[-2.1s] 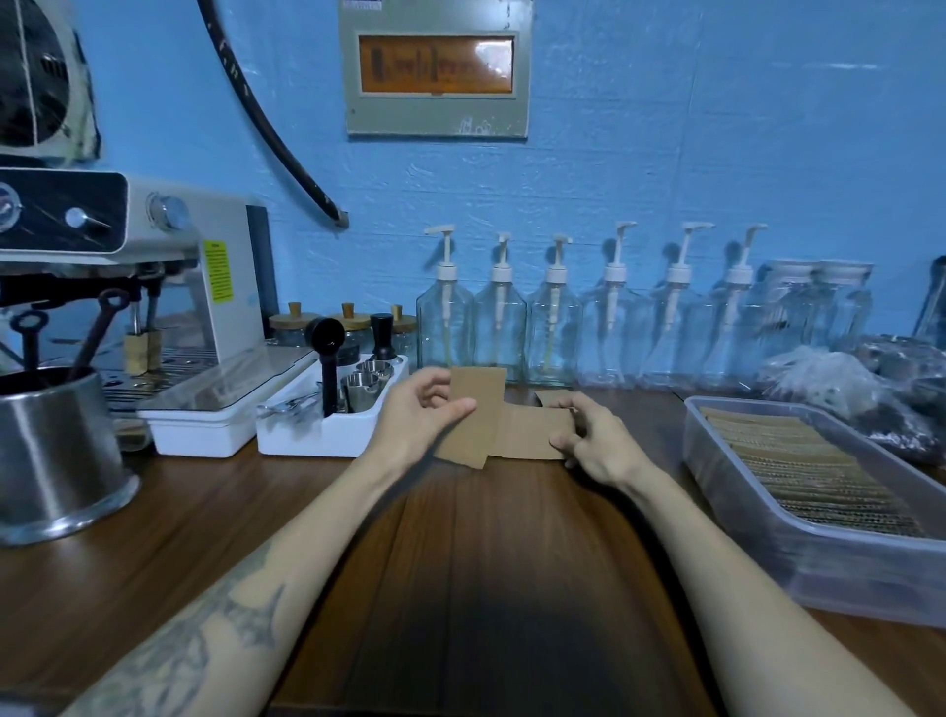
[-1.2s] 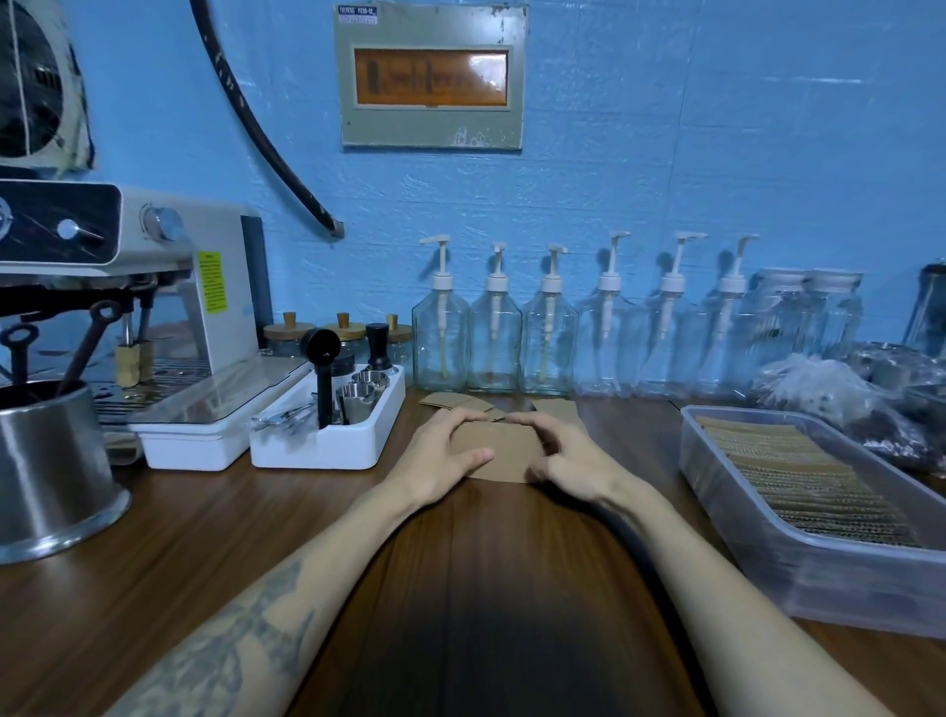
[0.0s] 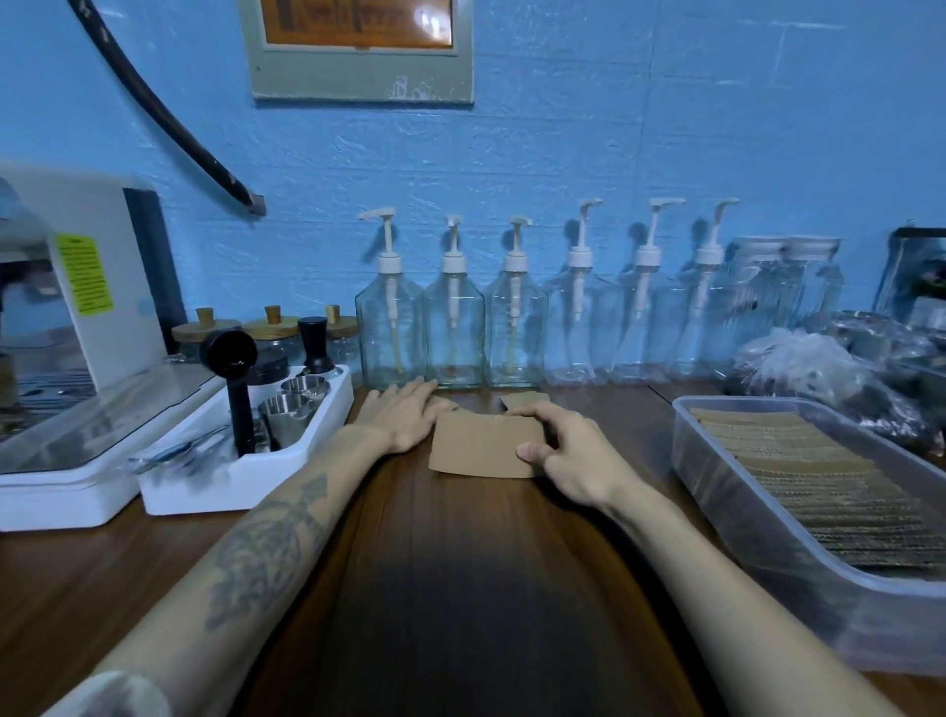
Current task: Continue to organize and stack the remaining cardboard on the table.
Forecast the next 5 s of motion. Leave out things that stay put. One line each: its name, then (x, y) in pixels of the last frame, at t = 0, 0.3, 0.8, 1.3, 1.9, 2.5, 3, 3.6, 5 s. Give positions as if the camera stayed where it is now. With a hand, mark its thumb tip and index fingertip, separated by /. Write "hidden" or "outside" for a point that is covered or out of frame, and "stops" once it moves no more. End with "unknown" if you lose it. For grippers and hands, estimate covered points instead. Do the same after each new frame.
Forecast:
stack of brown cardboard sleeves: (485, 445) (484, 446) (486, 447) (498, 453) (501, 449) (470, 459) (471, 461) (504, 442) (510, 441)
plain brown cardboard sleeve: (435, 410) (441, 410) (431, 412) (405, 457) (413, 434) (467, 463) hidden hidden hidden
cardboard sleeve with round stain: hidden hidden hidden (428, 421) (428, 421) (428, 421) (428, 421) (436, 416) (403, 432)
left hand: (445, 399)/(434, 378) (430, 400)/(432, 391) (426, 425)/(414, 412) (407, 454)/(396, 416) (401, 416)/(383, 403) (436, 468)/(408, 428) (453, 467)/(442, 421) (427, 431)/(433, 396) (410, 400)/(396, 359)
right hand: (519, 446)/(505, 414) (519, 446)/(505, 415) (522, 447)/(505, 416) (532, 455)/(517, 423) (532, 451)/(516, 419) (529, 485)/(487, 425) (501, 462)/(487, 424) (538, 445)/(524, 413) (544, 445)/(533, 413)

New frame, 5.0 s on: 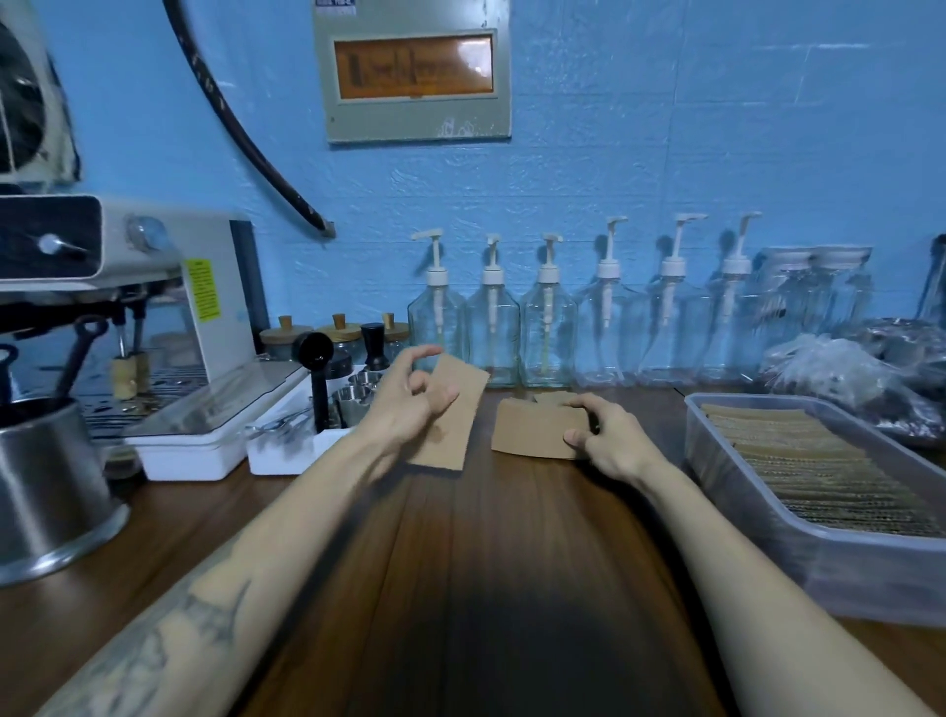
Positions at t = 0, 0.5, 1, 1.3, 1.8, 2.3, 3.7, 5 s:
stack of brown cardboard sleeves: (538, 429) (526, 433) (488, 448) (481, 450) (461, 437) (462, 437) (468, 441) (470, 440)
cardboard sleeve with round stain: (448, 412) (478, 450) (486, 451) (479, 452) (458, 438) (460, 438) hidden hidden
cardboard sleeve with dark stain: (554, 398) (554, 398) (554, 398) (554, 398) (551, 405) (547, 407) (466, 444) (468, 442)
left hand: (454, 389)/(443, 356) (466, 452)/(444, 413) (491, 459)/(469, 385) (474, 459)/(467, 426) (452, 446)/(443, 416) (453, 444)/(446, 414) (457, 444)/(444, 417) (460, 445)/(451, 417)
right hand: (568, 433)/(559, 406) (550, 442)/(528, 411) (537, 462)/(498, 412) (514, 454)/(488, 409) (538, 413)/(564, 400) (552, 417)/(568, 422) (516, 406)/(516, 399) (552, 412)/(574, 395)

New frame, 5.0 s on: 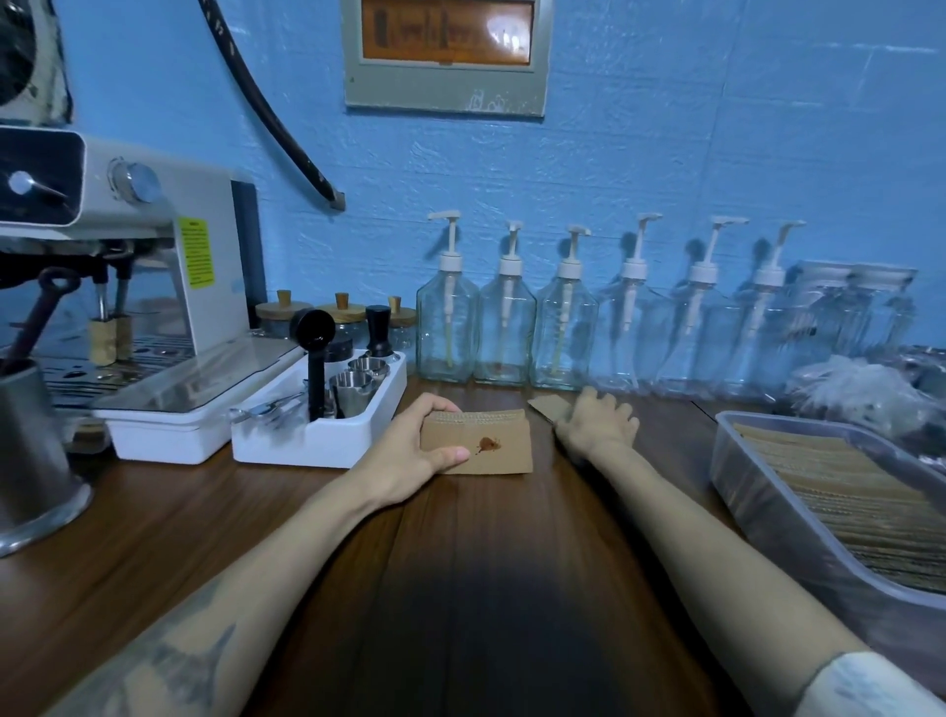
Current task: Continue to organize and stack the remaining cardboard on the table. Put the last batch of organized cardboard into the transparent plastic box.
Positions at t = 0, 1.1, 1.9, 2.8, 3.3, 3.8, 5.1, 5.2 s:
stack of brown cardboard sleeves: (477, 442) (477, 444) (483, 446) (484, 450) (486, 454) (518, 473) outside outside
plain brown cardboard sleeve: (553, 409) (566, 390) (493, 453) hidden hidden hidden hidden hidden
left hand: (467, 447)/(459, 416) (460, 466)/(450, 413) (473, 453)/(460, 421) (476, 455)/(475, 408) (486, 461)/(474, 417) (506, 506)/(487, 420) outside/(927, 498) outside/(921, 498)
right hand: (565, 417)/(589, 401) (583, 369)/(601, 340) (497, 450)/(512, 372) (496, 449)/(495, 410) (496, 453)/(495, 427) (537, 473)/(541, 441) outside outside

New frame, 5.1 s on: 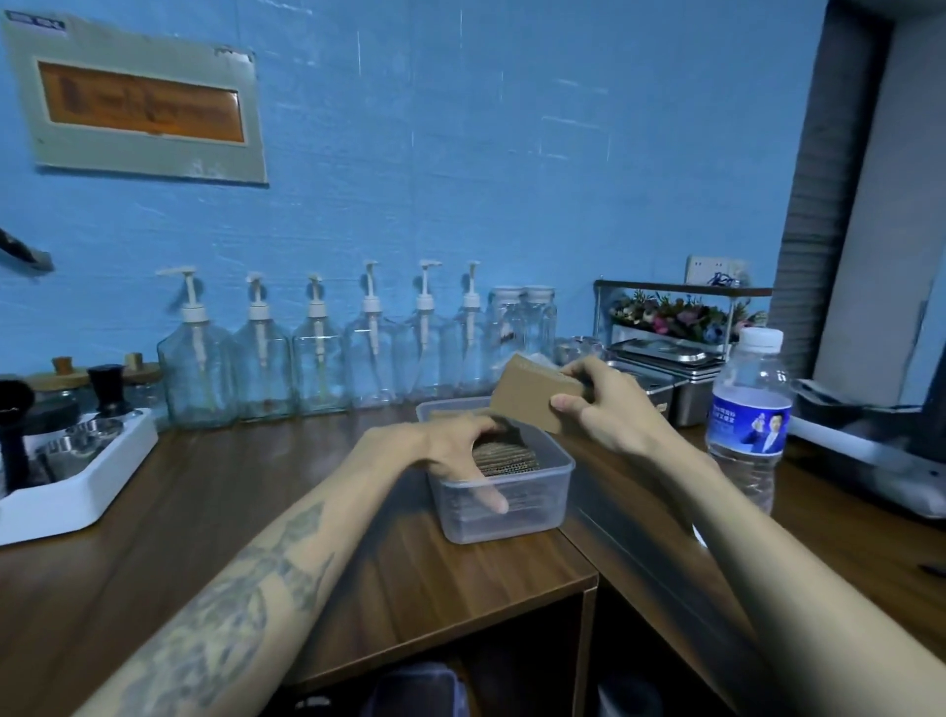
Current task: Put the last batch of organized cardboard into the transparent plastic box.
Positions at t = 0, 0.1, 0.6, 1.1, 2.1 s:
stack of brown cardboard sleeves: (535, 393) (532, 394) (515, 412) (507, 430) (471, 460)
left hand: (507, 505)/(508, 430) (508, 500)/(507, 431) (483, 457)/(484, 431) (444, 449)/(460, 430) (447, 439)/(443, 417)
right hand: (554, 398)/(561, 379) (550, 397)/(557, 377) (531, 410)/(531, 393) (514, 422)/(513, 405) (488, 470)/(490, 450)

